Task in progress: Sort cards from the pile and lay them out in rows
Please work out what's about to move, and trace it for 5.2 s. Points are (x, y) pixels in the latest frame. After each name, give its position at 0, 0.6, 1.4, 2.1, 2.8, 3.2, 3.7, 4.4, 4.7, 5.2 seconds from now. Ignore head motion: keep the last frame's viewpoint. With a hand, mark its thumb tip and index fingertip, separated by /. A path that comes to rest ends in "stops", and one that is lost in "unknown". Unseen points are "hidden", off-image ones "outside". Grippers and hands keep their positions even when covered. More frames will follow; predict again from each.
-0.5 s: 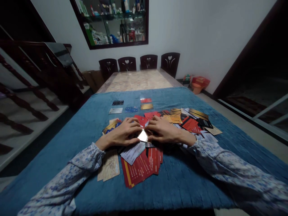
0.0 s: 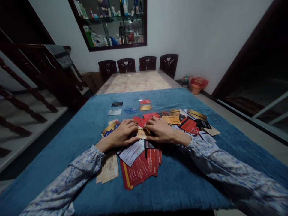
yellow VIP card: (141, 133) (141, 133) (140, 131) (148, 118) (155, 104) (156, 100) stops
left hand: (139, 139)/(139, 134) (137, 137)/(140, 130) (135, 137)/(139, 127) (143, 124)/(145, 117) (151, 109)/(151, 105) (153, 105)/(152, 103) stops
right hand: (146, 139)/(144, 131) (146, 139)/(144, 130) (145, 136)/(144, 130) (155, 123)/(154, 118) (161, 106)/(160, 105) (162, 102)/(160, 101) (161, 102)/(158, 100) (160, 103)/(159, 101) (161, 102)/(159, 101) (163, 101)/(160, 99)

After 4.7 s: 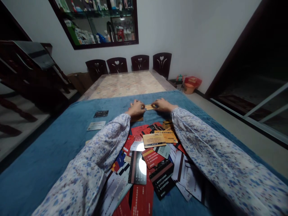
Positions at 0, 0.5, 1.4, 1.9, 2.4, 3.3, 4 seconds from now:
left hand: (145, 111)/(145, 109) (144, 111)/(146, 109) (148, 128)/(151, 122) (151, 145)/(148, 142) (152, 148)/(148, 145) (146, 140)/(150, 142) (141, 139)/(152, 128)
right hand: (153, 109)/(152, 107) (156, 108)/(153, 105) (159, 119)/(156, 117) (158, 138)/(155, 133) (159, 147)/(155, 139) (161, 138)/(156, 134) (161, 135)/(155, 129)

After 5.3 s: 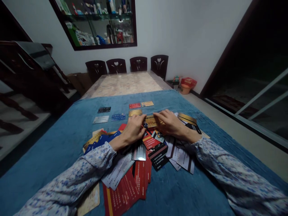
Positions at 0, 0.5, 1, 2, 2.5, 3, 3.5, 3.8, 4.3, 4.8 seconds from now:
yellow VIP card: (152, 121) (151, 115) (149, 106) (148, 103) stops
left hand: (143, 128)/(147, 117) (145, 121)/(147, 112) (145, 112)/(145, 107) (143, 107)/(144, 106) stops
right hand: (157, 123)/(152, 115) (158, 119)/(153, 110) (157, 109)/(153, 104) (154, 105)/(151, 104) (153, 105)/(151, 104) stops

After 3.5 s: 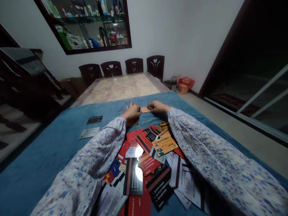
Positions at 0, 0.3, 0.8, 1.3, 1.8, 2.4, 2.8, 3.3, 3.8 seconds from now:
left hand: (140, 114)/(140, 113) (140, 114)/(140, 113) (140, 113)/(141, 112) (140, 113)/(141, 112) (145, 120)/(146, 116) (146, 130)/(148, 125) (149, 138)/(150, 134) (160, 155)/(155, 145) (160, 155)/(156, 146)
right hand: (150, 111)/(147, 109) (150, 111)/(148, 110) (150, 111)/(148, 110) (149, 111)/(147, 108) (153, 115)/(148, 111) (161, 125)/(158, 123) (165, 133)/(161, 130) (166, 149)/(161, 137) (168, 151)/(162, 139)

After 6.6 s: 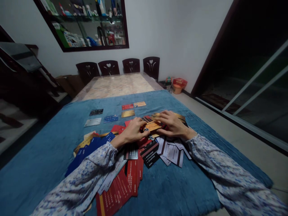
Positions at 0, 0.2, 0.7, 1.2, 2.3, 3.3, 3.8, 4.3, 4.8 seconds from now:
orange-yellow VIP card: (152, 127) (152, 127) (151, 127) (150, 124) (142, 106) (139, 104) stops
left hand: (149, 132)/(147, 129) (148, 132)/(148, 128) (147, 132)/(146, 127) (144, 129)/(144, 124) (138, 110)/(138, 108) (136, 108)/(135, 107) stops
right hand: (157, 130)/(152, 121) (157, 131)/(152, 121) (156, 131)/(151, 121) (153, 128)/(151, 122) (146, 110)/(146, 107) (144, 107)/(143, 104) stops

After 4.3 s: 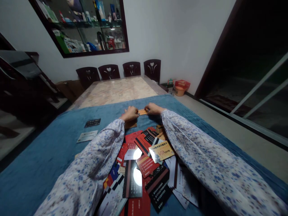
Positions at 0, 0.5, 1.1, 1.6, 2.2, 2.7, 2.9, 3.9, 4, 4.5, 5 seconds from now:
pale gold VIP card: (162, 151) (162, 151) (162, 151) (162, 151) (162, 151) (160, 149) (160, 149) (159, 148) (159, 148) (158, 147) (156, 146)
left hand: (137, 116)/(138, 115) (137, 116)/(138, 115) (140, 117)/(141, 117) (140, 127)/(143, 125) (147, 147)/(148, 144) (156, 161)/(151, 152) (157, 163)/(152, 151) (154, 158)/(151, 149) (154, 157)/(151, 149) (152, 155)/(151, 148) (152, 152)/(149, 149)
right hand: (147, 114)/(145, 111) (147, 114)/(144, 111) (149, 111)/(147, 111) (155, 120)/(154, 122) (162, 137)/(160, 135) (166, 151)/(160, 138) (167, 157)/(158, 139) (166, 153)/(158, 142) (166, 153)/(158, 142) (165, 154)/(157, 142) (163, 152)/(156, 142)

